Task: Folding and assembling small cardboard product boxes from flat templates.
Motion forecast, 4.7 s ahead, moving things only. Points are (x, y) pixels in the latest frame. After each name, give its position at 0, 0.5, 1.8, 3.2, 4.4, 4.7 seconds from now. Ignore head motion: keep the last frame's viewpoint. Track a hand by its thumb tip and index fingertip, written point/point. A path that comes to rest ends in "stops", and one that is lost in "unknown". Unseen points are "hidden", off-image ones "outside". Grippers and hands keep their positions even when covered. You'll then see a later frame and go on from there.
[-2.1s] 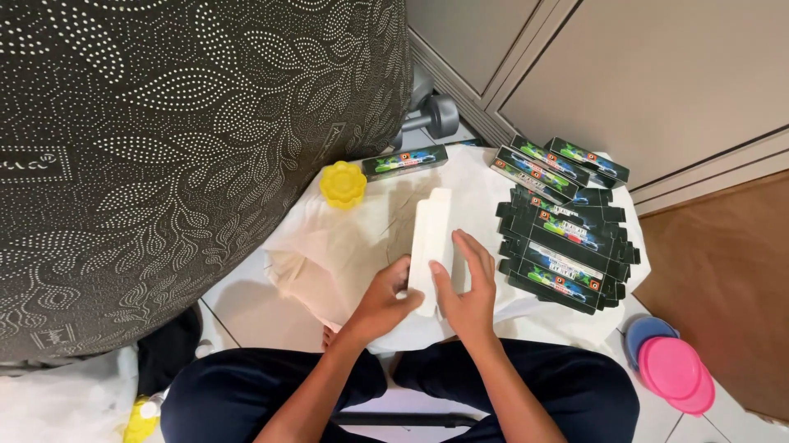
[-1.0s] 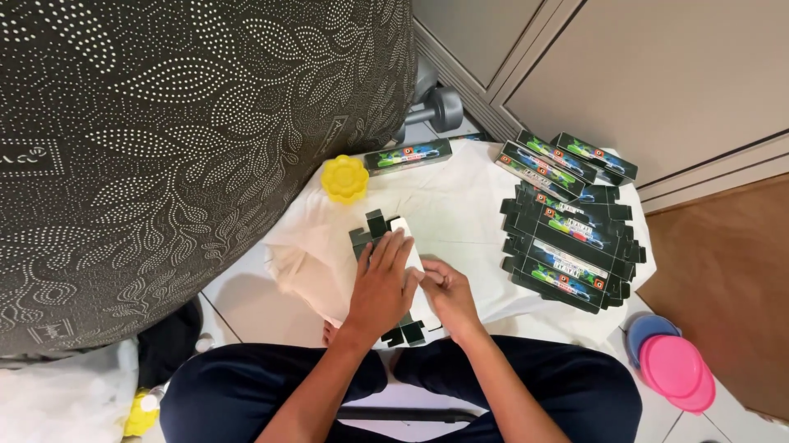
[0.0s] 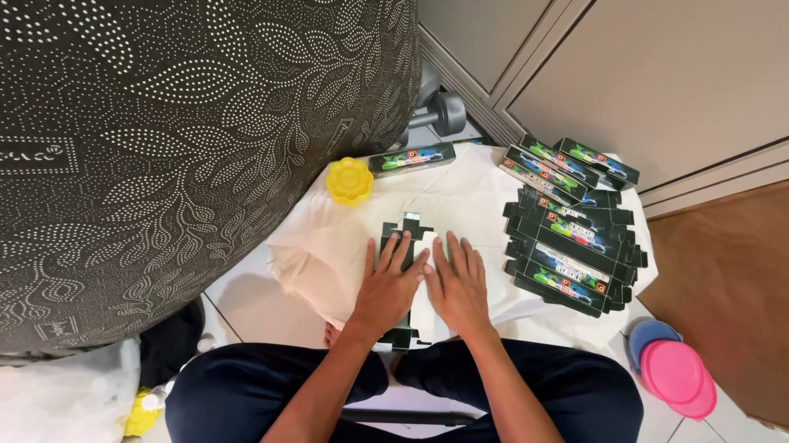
flat cardboard box template, printed black with white inside: (406, 282) (405, 281) (404, 274) (405, 273) (403, 264) (402, 263)
left hand: (422, 277)/(427, 252) (416, 282)/(418, 248) (414, 280)/(419, 246) (412, 285)/(415, 246) (414, 274)/(409, 237) (415, 272)/(407, 236)
right hand: (426, 267)/(435, 242) (414, 273)/(431, 247) (416, 276)/(434, 248) (414, 279)/(432, 254) (416, 283)/(432, 257) (412, 290)/(432, 261)

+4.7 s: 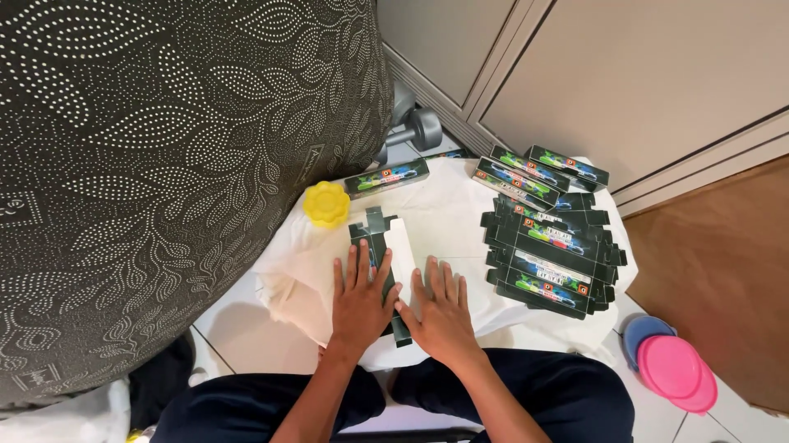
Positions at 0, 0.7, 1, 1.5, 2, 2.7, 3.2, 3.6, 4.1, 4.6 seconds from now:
left hand: (399, 285)/(389, 250) (400, 284)/(387, 248) (401, 284)/(388, 248) (398, 281)/(385, 247) (398, 282)/(385, 246) (397, 279)/(384, 244) (399, 281)/(370, 242) (396, 280)/(385, 246) (394, 294)/(413, 257) (396, 296)/(409, 267)
right hand: (397, 304)/(416, 273) (400, 313)/(422, 278) (399, 314)/(422, 279) (403, 317)/(421, 280) (405, 326)/(424, 286) (408, 337)/(427, 297) (407, 317)/(428, 287) (412, 286)/(416, 262) (427, 291)/(419, 282) (416, 290)/(420, 278)

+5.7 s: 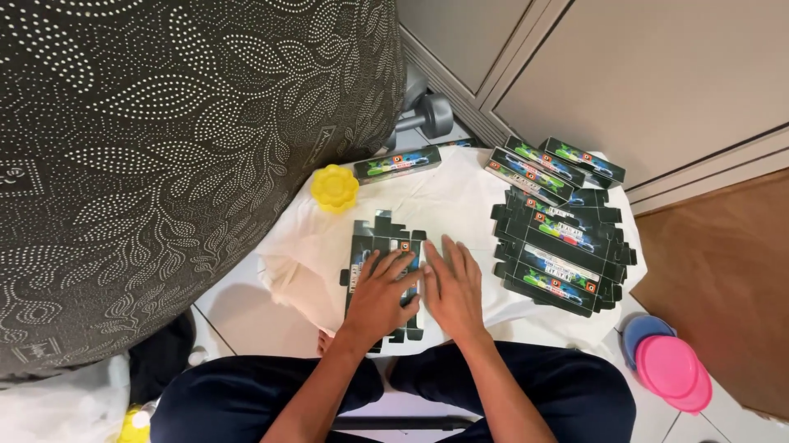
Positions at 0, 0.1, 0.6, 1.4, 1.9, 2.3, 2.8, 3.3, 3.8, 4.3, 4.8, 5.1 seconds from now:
left hand: (416, 295)/(425, 270) (417, 296)/(424, 272) (415, 294)/(418, 269) (416, 292)/(417, 269) (411, 291)/(416, 263) (413, 292)/(416, 259) stops
right hand: (427, 268)/(426, 243) (428, 268)/(426, 243) (422, 270)/(424, 245) (414, 275)/(424, 254) (408, 279)/(421, 254) (409, 279)/(421, 254) (403, 285)/(420, 261) (404, 294)/(423, 272) (407, 299)/(425, 279) (409, 337)/(429, 289) (413, 347)/(433, 299) (416, 352)/(434, 305)

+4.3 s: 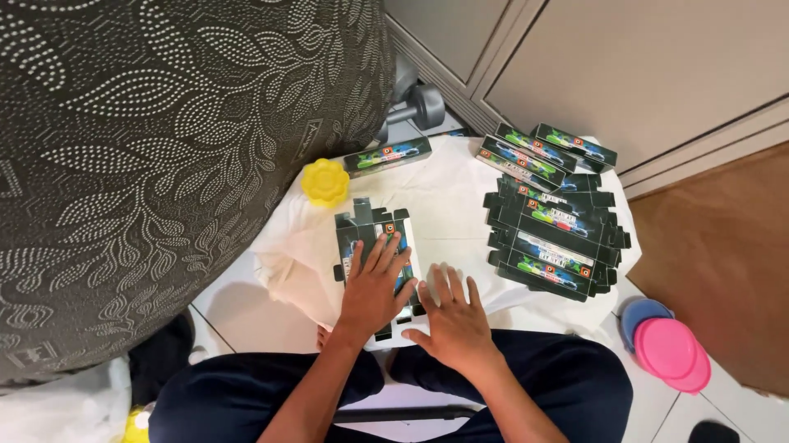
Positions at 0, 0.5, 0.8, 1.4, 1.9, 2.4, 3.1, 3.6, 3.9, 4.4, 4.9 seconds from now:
left hand: (414, 280)/(406, 250) (416, 281)/(409, 252) (415, 280)/(408, 250) (414, 276)/(409, 247) (414, 271)/(407, 238) (410, 269)/(403, 233) (409, 276)/(412, 249) stops
right hand: (407, 333)/(426, 284) (411, 342)/(431, 293) (414, 347)/(432, 300) (413, 310)/(428, 290) (430, 281)/(425, 276) (425, 273)/(418, 262) (425, 281)/(423, 265) (422, 284)/(418, 260) (412, 290)/(416, 257) (409, 306)/(422, 270) (412, 331)/(433, 291)

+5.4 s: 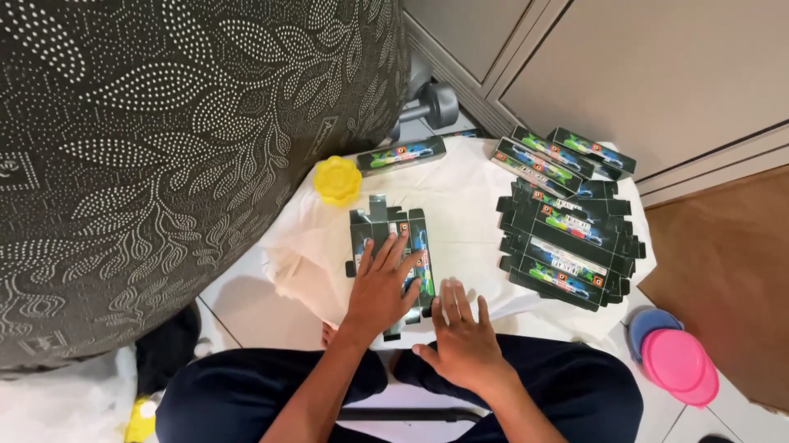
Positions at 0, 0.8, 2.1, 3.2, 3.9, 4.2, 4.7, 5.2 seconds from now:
flat cardboard box template, printed black with white inside: (392, 266) (393, 270) (395, 275) (396, 277) (395, 278) (396, 278) (424, 250) (423, 257)
left hand: (417, 280)/(418, 251) (421, 283)/(424, 260) (422, 287)/(427, 260) (422, 287)/(421, 261) (422, 290)/(426, 257) (426, 291)/(425, 252) (431, 286)/(427, 228) (380, 252)/(389, 226)
right hand: (417, 345)/(441, 302) (437, 287)/(442, 262) (431, 274)/(433, 248) (421, 315)/(437, 280) (423, 297)/(436, 292) (422, 292)/(431, 290) (446, 280)/(436, 266) (470, 254)/(454, 249)

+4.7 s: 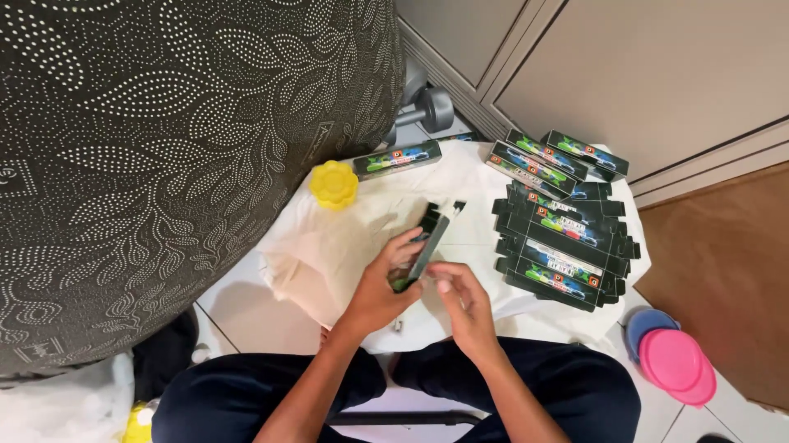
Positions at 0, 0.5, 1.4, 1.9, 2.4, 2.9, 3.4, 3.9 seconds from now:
flat cardboard box template, printed black with white inside: (418, 250) (418, 257) (420, 275) (404, 284) (383, 277) (393, 287) (412, 280) (411, 267)
left hand: (426, 286)/(421, 229) (375, 253)/(384, 227) (387, 257)/(387, 255) (418, 273)/(417, 241) (412, 278)/(417, 251) (411, 276)/(407, 245) (400, 264)/(396, 244) (395, 259)/(395, 241)
right hand: (440, 279)/(430, 266) (465, 254)/(448, 249) (466, 257)/(466, 247) (445, 266)/(445, 252) (438, 268)/(439, 261) (436, 266)/(442, 242) (434, 266)/(433, 253) (454, 261)/(463, 242)

